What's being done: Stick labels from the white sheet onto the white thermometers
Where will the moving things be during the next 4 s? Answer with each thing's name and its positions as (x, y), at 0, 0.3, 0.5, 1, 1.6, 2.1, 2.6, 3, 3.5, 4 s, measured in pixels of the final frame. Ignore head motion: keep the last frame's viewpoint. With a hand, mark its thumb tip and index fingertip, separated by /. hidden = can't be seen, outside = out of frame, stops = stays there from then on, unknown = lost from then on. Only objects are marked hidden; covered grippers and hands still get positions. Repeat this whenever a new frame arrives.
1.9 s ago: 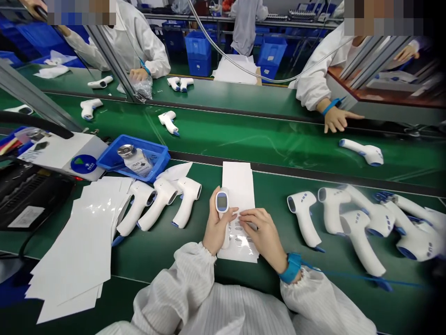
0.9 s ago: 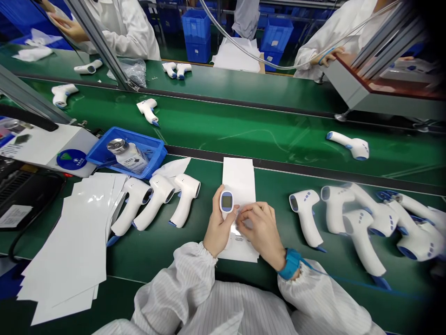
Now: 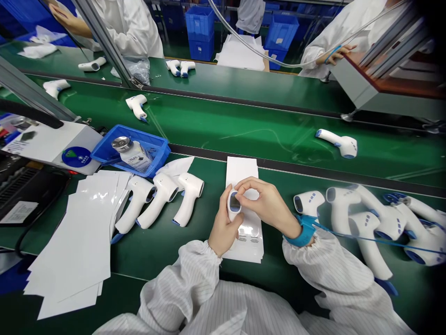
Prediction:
white infrared thermometer: (234, 208) (234, 208) (235, 208) (234, 209) (234, 207) (233, 206) (237, 213) (228, 142) (169, 115) (169, 115)
white infrared thermometer: (339, 142) (339, 142) (339, 142) (339, 142) (339, 142) (339, 142) (339, 142) (339, 142) (276, 127) (254, 192)
left hand: (243, 212)/(231, 186) (243, 212)/(231, 185) (242, 213)/(231, 185) (235, 207)/(228, 187) (235, 205)/(229, 187) (247, 220)/(227, 182) (250, 232)/(219, 176) (236, 212)/(228, 181) (213, 192)/(211, 181) (252, 195)/(236, 161)
right hand: (239, 194)/(241, 198) (240, 193)/(240, 197) (239, 192)/(239, 197) (239, 192)/(238, 197) (230, 204)/(230, 190) (231, 213)/(232, 189) (228, 221)/(224, 198) (225, 148)/(221, 141) (274, 132)/(279, 127) (241, 185)/(236, 167)

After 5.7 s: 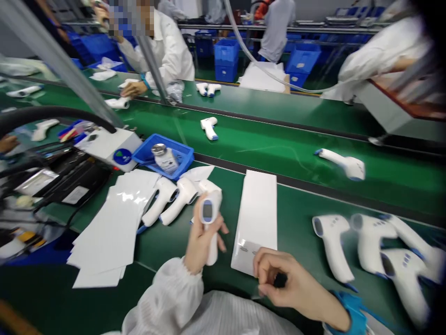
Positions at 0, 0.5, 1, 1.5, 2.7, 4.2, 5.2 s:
white infrared thermometer: (210, 220) (35, 299) (10, 308) (258, 217) (264, 216) (262, 222) (257, 199)
left hand: (216, 217)/(198, 194) (54, 269)/(56, 269) (103, 257)/(42, 262) (268, 224)/(253, 196) (270, 227)/(257, 197) (258, 204)/(260, 200) (256, 208)/(254, 192)

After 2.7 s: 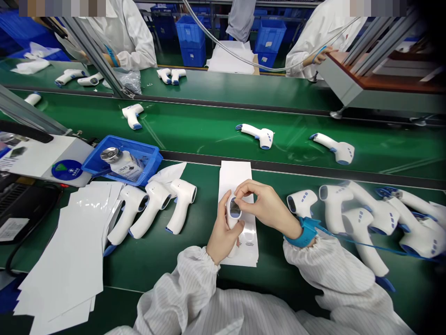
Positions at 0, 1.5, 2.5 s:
white infrared thermometer: (233, 212) (231, 219) (219, 198)
left hand: (244, 219)/(230, 191) (230, 199)/(234, 193) (226, 204)/(222, 187)
right hand: (239, 200)/(239, 203) (235, 198)/(235, 201) (234, 208)/(239, 202)

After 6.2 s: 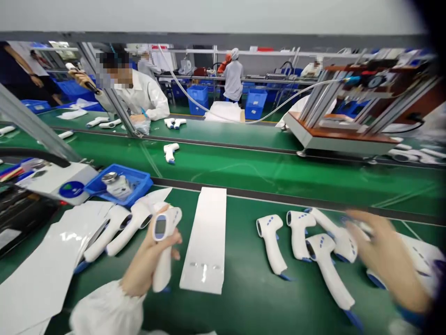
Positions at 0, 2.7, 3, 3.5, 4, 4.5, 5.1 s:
white infrared thermometer: (164, 244) outside (155, 267) (195, 242) (197, 241) stops
left hand: (179, 234)/(169, 211) outside (164, 258)/(158, 228) (202, 232)/(194, 213) (202, 233)/(196, 212) (206, 238)/(199, 212) (202, 244)/(199, 213)
right hand: (345, 221)/(340, 214) (201, 248)/(204, 226) (208, 242)/(209, 229) (216, 247)/(212, 248) (208, 272)/(204, 278) (201, 228)/(197, 230) (202, 223)/(198, 225)

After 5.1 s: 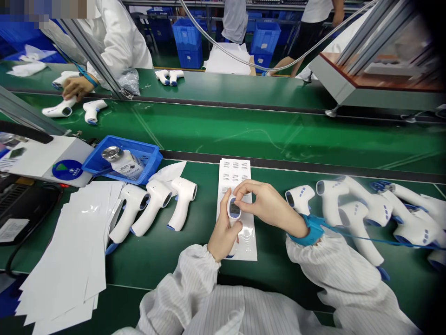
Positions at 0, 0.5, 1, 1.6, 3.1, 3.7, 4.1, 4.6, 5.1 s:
white infrared thermometer: (234, 216) (234, 216) (233, 217) (230, 219) (225, 215) (236, 113) stops
white infrared thermometer: (300, 201) (300, 201) (300, 201) (300, 201) (300, 201) (299, 205) (299, 207) (222, 209) (226, 213)
left hand: (241, 222)/(230, 189) (238, 215)/(229, 190) (235, 211)/(228, 190) (228, 198)/(230, 191) (243, 229)/(218, 184) (225, 212)/(228, 204) (240, 207)/(228, 189) (231, 197)/(207, 171) (237, 203)/(222, 182)
right hand: (240, 201)/(238, 204) (240, 200)/(238, 203) (239, 199)/(237, 202) (234, 191)/(234, 195) (222, 215)/(225, 191) (248, 148)/(248, 139) (293, 219)/(295, 217) (217, 259)/(215, 222) (249, 219)/(246, 215)

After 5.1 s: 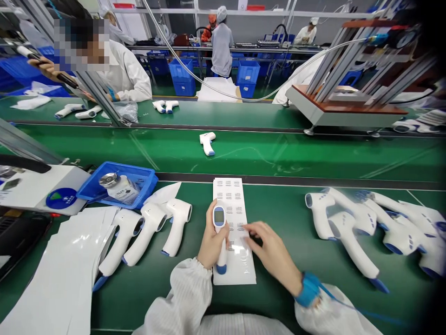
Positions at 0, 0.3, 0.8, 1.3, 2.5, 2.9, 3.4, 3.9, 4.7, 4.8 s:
left hand: (231, 222)/(216, 201) (233, 221)/(216, 201) (230, 221)/(219, 201) (231, 223)/(217, 200) (223, 220)/(215, 203) (225, 220)/(217, 203) (232, 239)/(218, 200) stops
right hand: (245, 238)/(242, 234) (243, 219)/(240, 222) (239, 259)/(238, 263) (225, 213)/(225, 215) (223, 205)/(223, 206) (226, 211)/(229, 215) (223, 227)/(224, 220) (224, 214)/(225, 211) stops

